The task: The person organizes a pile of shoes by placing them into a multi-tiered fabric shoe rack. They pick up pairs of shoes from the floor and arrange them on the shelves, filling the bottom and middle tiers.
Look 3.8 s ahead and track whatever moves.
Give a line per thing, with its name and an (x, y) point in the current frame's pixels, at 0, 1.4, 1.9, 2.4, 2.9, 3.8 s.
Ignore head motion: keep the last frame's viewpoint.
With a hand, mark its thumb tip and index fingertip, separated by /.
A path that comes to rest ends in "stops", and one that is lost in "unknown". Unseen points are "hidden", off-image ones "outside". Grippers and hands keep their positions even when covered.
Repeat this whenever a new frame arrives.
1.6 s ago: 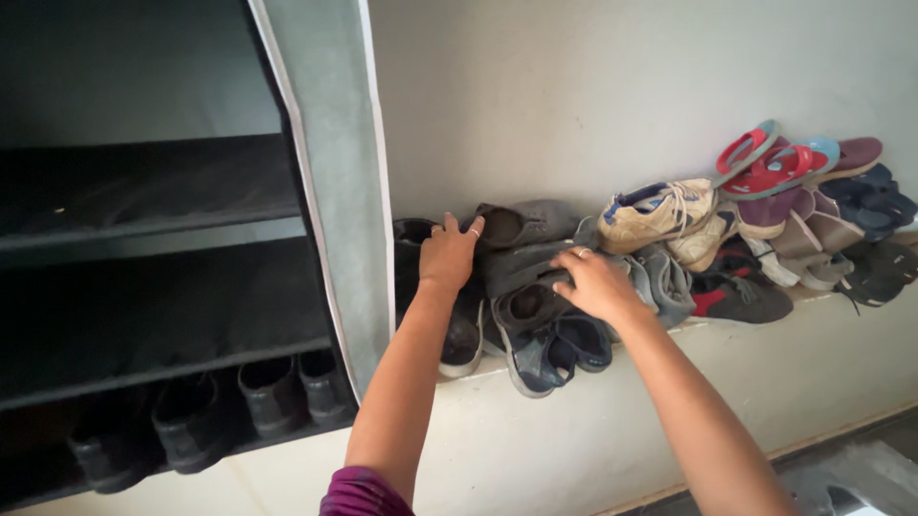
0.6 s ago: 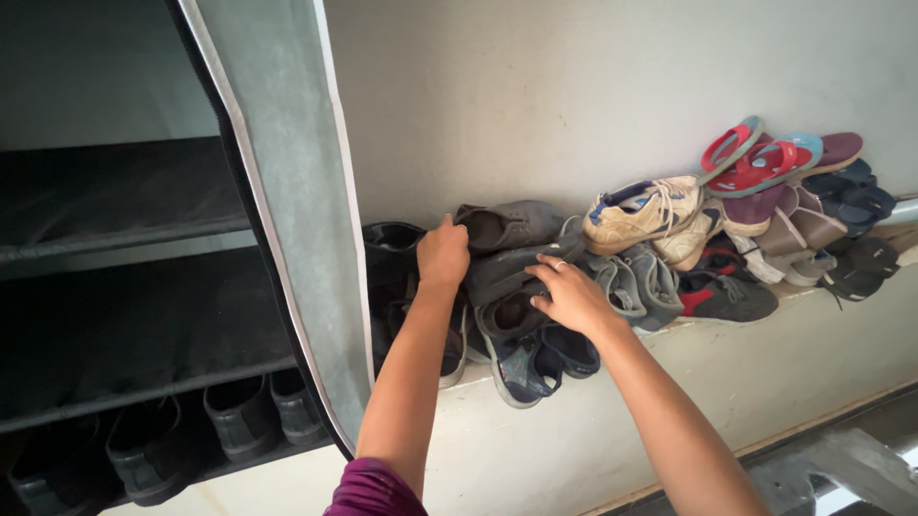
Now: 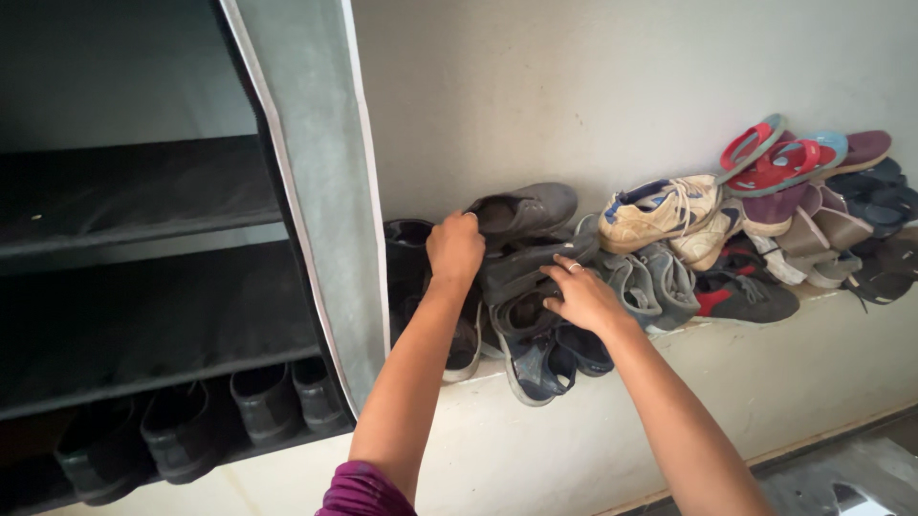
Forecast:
grey lace-up shoe: (522, 212) (563, 207) (518, 158) (51, 96) outside outside
left hand: (476, 234)/(469, 231) (525, 242)/(503, 214) (477, 254)/(438, 178) outside unknown
right hand: (548, 304)/(544, 266) (547, 264)/(621, 196) (508, 199)/(606, 156) (232, 125)/(310, 9) outside (71, 105)/outside

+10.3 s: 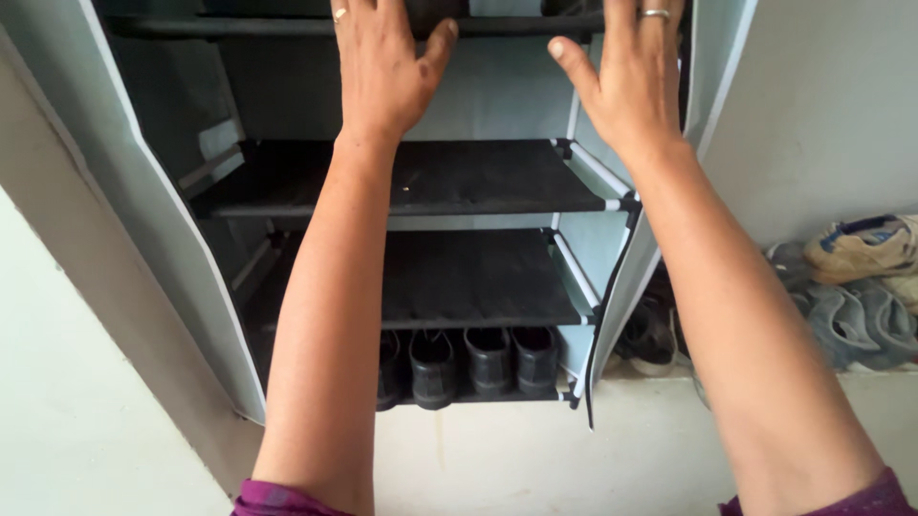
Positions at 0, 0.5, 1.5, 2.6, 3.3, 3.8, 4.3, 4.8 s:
grey lace-up shoe: hidden (716, 296) (716, 296) (756, 265) (755, 268) (759, 266) (772, 254) (816, 235)
left hand: (448, 24)/outside (522, 40)/(501, 26) (782, 244)/(816, 195) (694, 285)/(667, 256) (703, 290)/(682, 260) (698, 284)/(680, 257) (707, 274)/(684, 245) (752, 262)/(728, 228)
right hand: (562, 49)/outside (639, 76)/(675, 20) (814, 226)/(837, 182) (773, 300)/(792, 268) (767, 309)/(789, 279) (763, 318)/(785, 281) (762, 299)/(789, 272) (815, 249)/(810, 250)

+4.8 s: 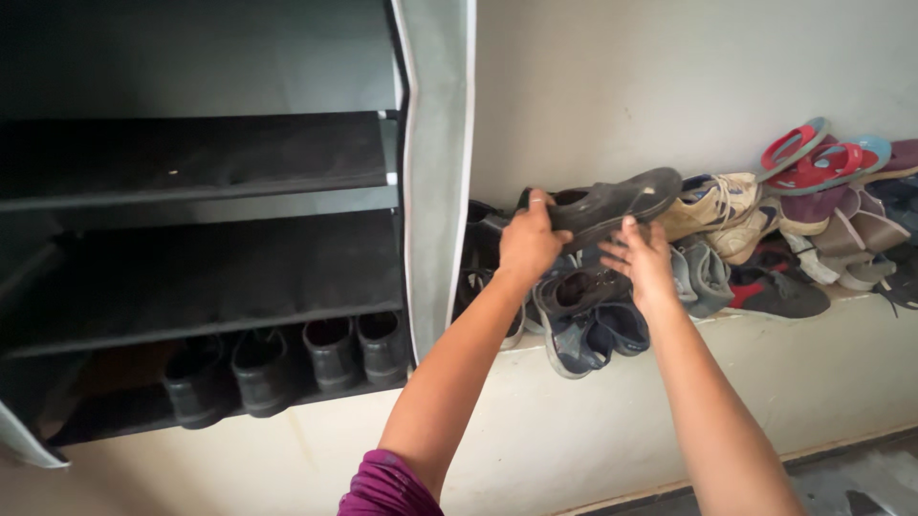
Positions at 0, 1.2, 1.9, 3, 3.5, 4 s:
grey lace-up shoe: (602, 206) (529, 89) (38, 16) outside outside outside
left hand: (569, 236)/(547, 203) (461, 153)/(389, 57) (21, 88)/outside outside outside outside
right hand: (629, 220)/(632, 221) (598, 107)/(600, 82) outside outside (153, 28)/outside (154, 42)/outside

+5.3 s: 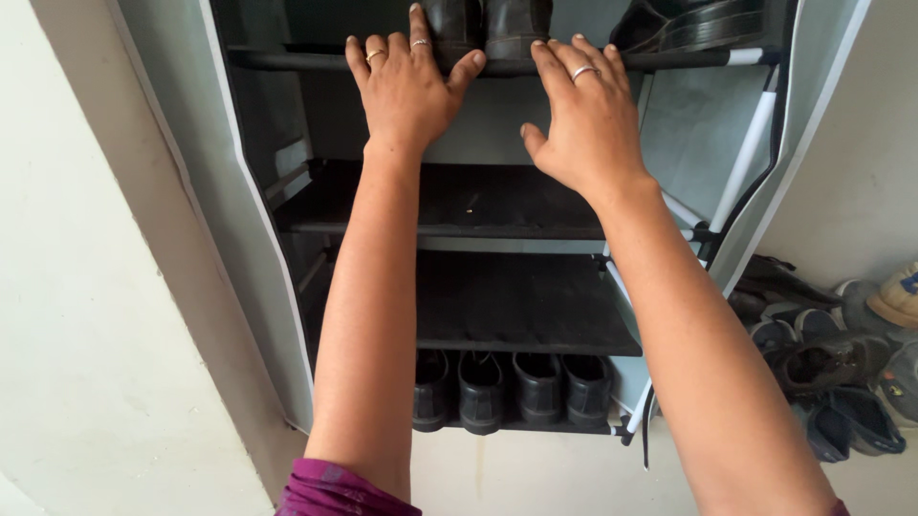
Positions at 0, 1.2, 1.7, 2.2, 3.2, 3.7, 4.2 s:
black leather shoe: hidden hidden (730, 301) (730, 301) (730, 301) (730, 301) (710, 285)
left hand: (481, 57)/(408, 8) (476, 70)/(445, 11) unknown
right hand: (529, 127)/(540, 43) (594, 144)/(601, 61) (758, 132)/(775, 70) (891, 171)/(911, 118) outside (887, 315)/(891, 283) (855, 342)/(855, 312)

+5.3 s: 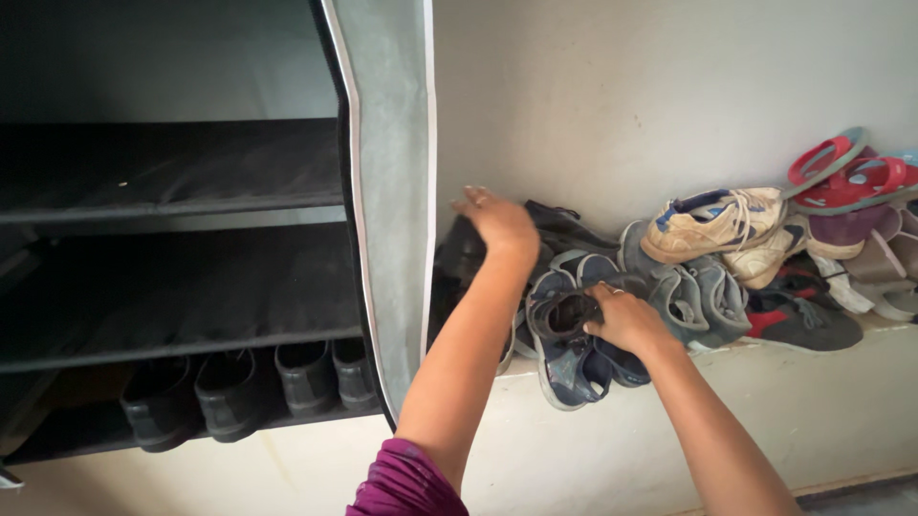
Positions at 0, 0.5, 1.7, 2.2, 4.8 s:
black leather shoe: (470, 241) (490, 234) (599, 168) (598, 95) outside
left hand: (516, 219)/(494, 201) (541, 207)/(527, 197) (582, 175)/(579, 123) (564, 156)/(556, 84) unknown
right hand: (587, 329)/(590, 289) (586, 336)/(588, 288) (653, 189)/(582, 181) (646, 129)/(581, 91) outside

